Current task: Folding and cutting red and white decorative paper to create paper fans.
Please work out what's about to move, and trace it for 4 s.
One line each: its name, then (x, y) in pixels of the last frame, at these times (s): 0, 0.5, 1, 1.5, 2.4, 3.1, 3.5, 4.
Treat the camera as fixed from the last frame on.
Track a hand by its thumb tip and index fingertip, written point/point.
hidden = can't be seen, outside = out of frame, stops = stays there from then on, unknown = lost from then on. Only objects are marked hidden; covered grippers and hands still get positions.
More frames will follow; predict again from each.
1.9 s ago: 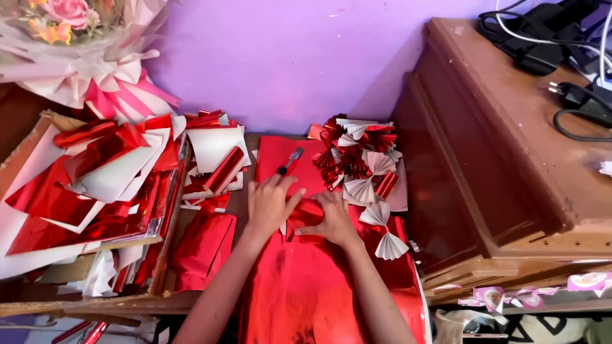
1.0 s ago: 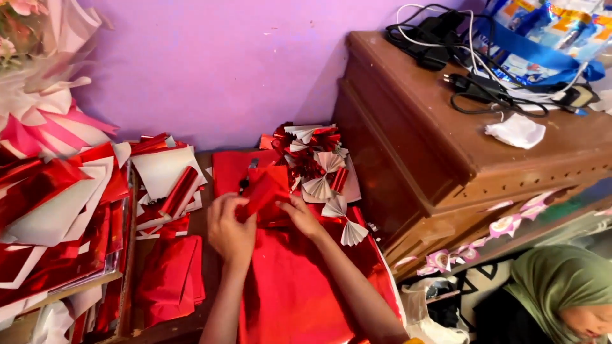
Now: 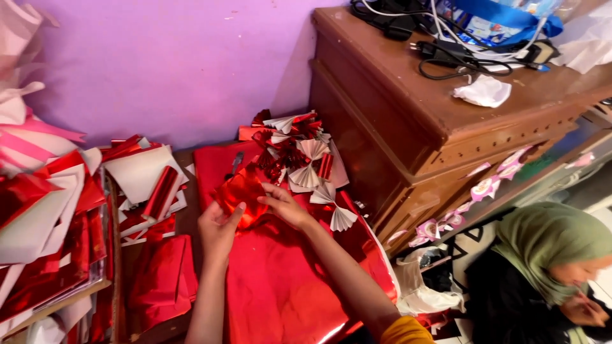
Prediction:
folded red foil paper: (243, 197) (148, 222) (163, 265) stops
curled red foil sheet with white back: (161, 193) (161, 193) (161, 193) (151, 201) (256, 175) (258, 176) (249, 166) (255, 166)
left hand: (246, 203)/(236, 196) (164, 241)/(129, 205) (146, 273)/(142, 267) (158, 209)/(137, 196) (256, 189)/(240, 179) (261, 190)/(235, 173) (248, 184)/(242, 174) (249, 182)/(249, 180)
right hand: (260, 198)/(253, 188) (271, 190)/(262, 184) (273, 185)/(262, 182) (271, 186)/(260, 182) (272, 194)/(262, 176) (286, 176)/(281, 178) (281, 175)/(273, 170) (276, 185)/(277, 174)

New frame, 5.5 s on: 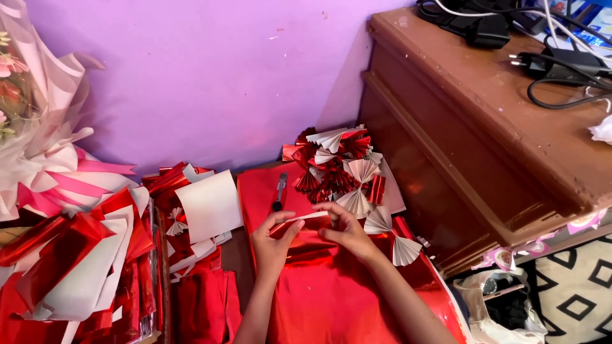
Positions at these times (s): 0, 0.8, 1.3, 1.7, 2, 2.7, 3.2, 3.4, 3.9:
curled red foil sheet with white back: (308, 236) (301, 218) (304, 223) (304, 226) (307, 229) (310, 236) stops
red utility knife: (277, 201) (277, 201) (277, 201) (277, 201) (277, 201) (266, 206) (259, 213) (276, 223) (271, 221)
left hand: (305, 224)/(297, 215) (292, 218)/(277, 203) (297, 219)/(279, 201) (296, 220)/(281, 203) (299, 223)/(283, 202) (261, 228)/(250, 208) (292, 224)/(280, 210) (307, 230)/(295, 220) (296, 235)/(291, 226)
right hand: (319, 234)/(315, 209) (314, 230)/(318, 211) (318, 223)/(318, 214) (319, 225)/(321, 212) (321, 226)/(326, 215) (324, 234)/(314, 231) stops

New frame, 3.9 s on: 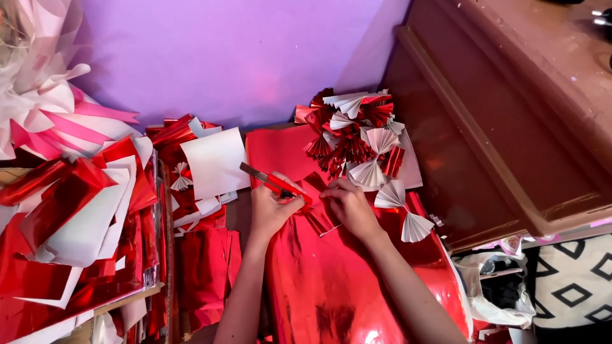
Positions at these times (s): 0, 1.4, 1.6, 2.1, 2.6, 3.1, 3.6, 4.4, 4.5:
curled red foil sheet with white back: (318, 205) (311, 206) (309, 207) stops
red utility knife: (276, 183) (266, 200) (261, 198) (260, 194) (252, 194) (255, 195) (255, 193) stops
left hand: (302, 200)/(297, 190) (296, 212)/(288, 202) (289, 213)/(279, 202) (294, 207)/(281, 198) (289, 201)/(275, 194) (293, 198)/(278, 193) (293, 195)/(278, 191) (286, 192)/(273, 190) (284, 193)/(272, 191)
right hand: (332, 202)/(322, 198) (316, 214)/(310, 210) (314, 214)/(309, 208) (313, 214)/(307, 208) stops

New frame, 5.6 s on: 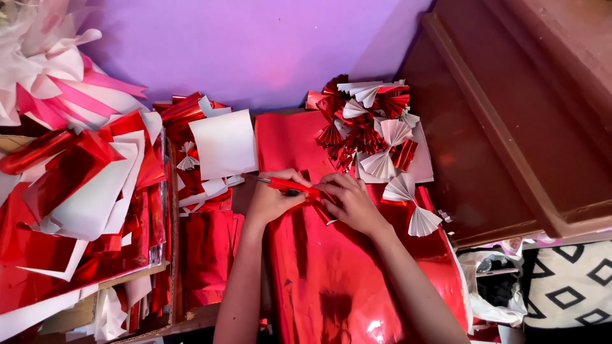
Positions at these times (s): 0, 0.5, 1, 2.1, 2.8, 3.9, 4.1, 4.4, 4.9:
red utility knife: (286, 184) (280, 184) (289, 189) (291, 192) (295, 194) (283, 182) (284, 183) (282, 182) (275, 177)
left hand: (307, 195)/(311, 186) (303, 201)/(310, 192) (309, 211)/(316, 201) (310, 216)/(315, 206) (314, 217)/(320, 207) (304, 199)/(306, 193) (303, 200)/(308, 192) (300, 192)/(305, 184) (295, 197)/(300, 188)

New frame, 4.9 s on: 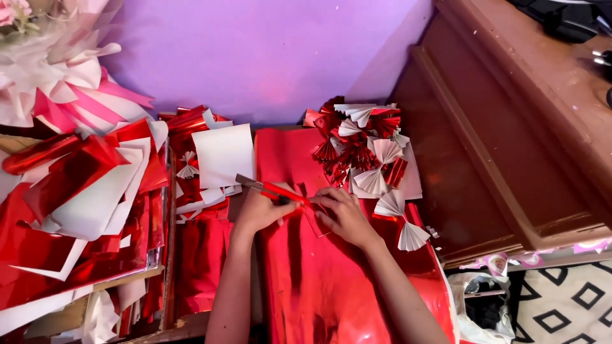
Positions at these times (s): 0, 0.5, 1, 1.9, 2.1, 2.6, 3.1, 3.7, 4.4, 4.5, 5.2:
red utility knife: (275, 190) (264, 187) (258, 181) (267, 170) (263, 167) (266, 161) (250, 182) (248, 187) (250, 183) stops
left hand: (294, 209)/(299, 201) (286, 198)/(288, 188) (283, 185)/(281, 182) (277, 175)/(269, 168) (274, 174)/(269, 166) (274, 170)/(265, 161) (256, 188)/(264, 178) (277, 185)/(257, 187) (281, 184)/(260, 180) (282, 184)/(260, 180) (279, 186)/(260, 185)
right hand: (317, 214)/(311, 204) (317, 215)/(306, 209) (317, 216)/(306, 214) (307, 221)/(304, 201) (306, 221)/(306, 193) (306, 223)/(305, 207) (311, 224)/(304, 203) (313, 195)/(319, 208) (306, 217)/(302, 197) (307, 216)/(298, 197) (308, 221)/(294, 203)

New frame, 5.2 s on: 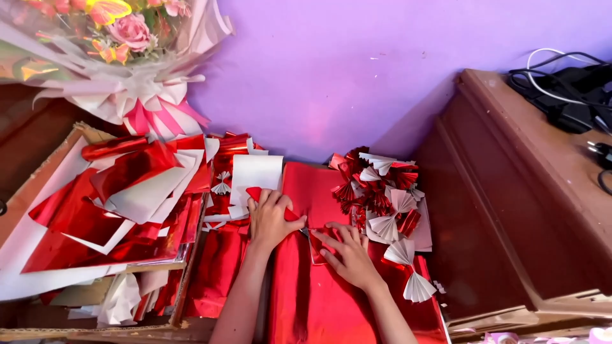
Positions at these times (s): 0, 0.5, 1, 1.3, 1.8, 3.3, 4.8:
curled red foil sheet with white back: (323, 247) (324, 249) (318, 248) (316, 257) (315, 255) stops
red utility knife: (280, 210) (277, 215) (276, 238) (281, 263) (279, 266) (282, 263) (288, 251)
left hand: (302, 217)/(287, 212) (299, 231)/(285, 215) (286, 243)/(284, 230) (287, 267)/(294, 244) (282, 271)/(285, 263) (287, 268)/(288, 260) (292, 257)/(293, 250)
right hand: (322, 252)/(313, 233) (318, 253)/(311, 238) (321, 246)/(321, 236) (318, 248)/(315, 245) (311, 262)/(319, 230) (314, 267)/(314, 232) (316, 259)/(317, 244)

